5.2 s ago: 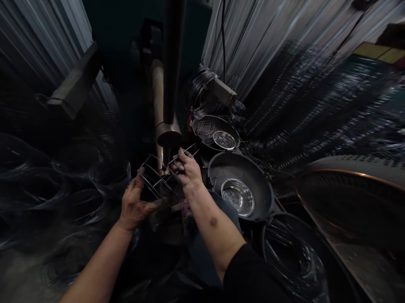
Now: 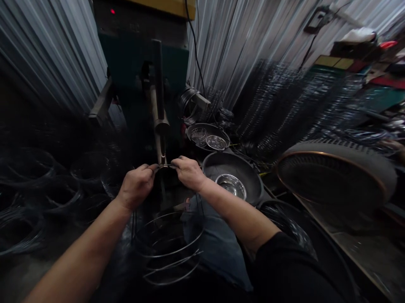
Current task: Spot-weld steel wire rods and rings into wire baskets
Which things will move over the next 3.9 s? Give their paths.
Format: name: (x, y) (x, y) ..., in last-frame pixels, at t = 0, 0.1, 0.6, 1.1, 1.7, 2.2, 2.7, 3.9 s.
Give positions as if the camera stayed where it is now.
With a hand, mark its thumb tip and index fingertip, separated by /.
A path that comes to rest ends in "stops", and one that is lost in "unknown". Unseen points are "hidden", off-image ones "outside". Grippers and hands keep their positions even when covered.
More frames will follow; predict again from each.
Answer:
round steel wire basket: (168, 229) (168, 227) (172, 217) (172, 213) (172, 213) (170, 206) (168, 207) (167, 204)
left hand: (157, 170)/(158, 168) (157, 169)/(158, 169) (155, 162)/(157, 161) (157, 160)/(160, 159) (157, 161)/(159, 161) (150, 164)/(150, 162) stops
right hand: (174, 166)/(169, 166) (173, 165)/(169, 165) (169, 159)/(168, 160) (174, 158)/(167, 157) (174, 158)/(168, 158) (174, 159)/(175, 157) (175, 159)/(177, 157) (175, 157)/(178, 157)

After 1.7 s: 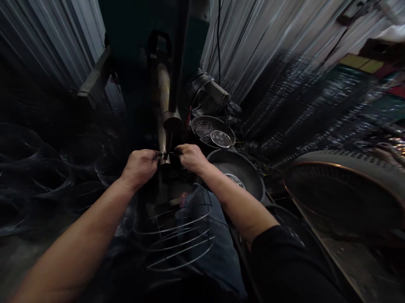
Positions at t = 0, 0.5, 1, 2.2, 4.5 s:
round steel wire basket: (173, 217) (171, 211) (170, 212) (168, 209) (165, 197)
left hand: (159, 156)/(162, 157) (151, 161)/(151, 158) (152, 161)/(150, 158) (151, 160)/(148, 157) (144, 198)/(143, 201)
right hand: (179, 154)/(172, 154) (179, 156)/(180, 153) (181, 157)/(183, 154) (181, 155)/(184, 155) (244, 194)/(243, 192)

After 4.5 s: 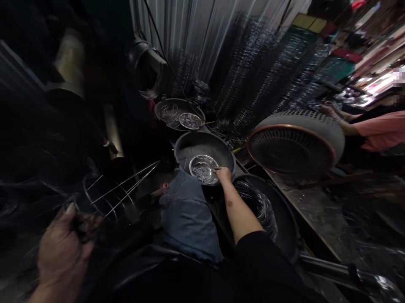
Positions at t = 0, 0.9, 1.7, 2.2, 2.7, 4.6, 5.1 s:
round steel wire basket: (113, 198) (86, 202) (87, 178) (81, 177) (76, 177) (82, 237) (86, 218)
short steel wire rod: hidden (110, 183) (103, 155) (102, 152) hidden hidden hidden
left hand: (78, 207)/(80, 210) (57, 203)/(62, 210) (56, 172)/(58, 182) (51, 166)/(50, 180) (50, 165)/(47, 176) (90, 274)/(98, 245) unknown
right hand: (214, 172)/(214, 170) (108, 184)/(116, 186) (103, 156)/(111, 158) (100, 155)/(109, 157) (74, 179)/(80, 180) (159, 167)/(160, 164) (199, 171)/(203, 171)

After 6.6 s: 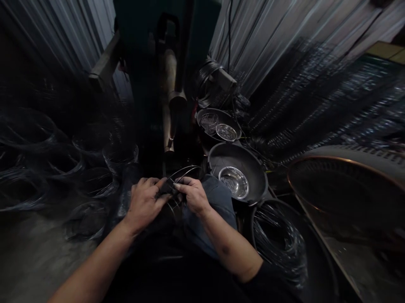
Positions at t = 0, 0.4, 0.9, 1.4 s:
round steel wire basket: (168, 190) (165, 185) (160, 170) (157, 154)
short steel wire rod: (173, 183) (178, 179) (173, 160) (172, 143)
left hand: (169, 192)/(168, 179) (168, 185)/(168, 175) (163, 168)/(164, 158) (164, 151)/(163, 147)
right hand: (175, 184)/(174, 185) (178, 182)/(178, 185) (174, 163)/(173, 165) (171, 146)/(172, 148)

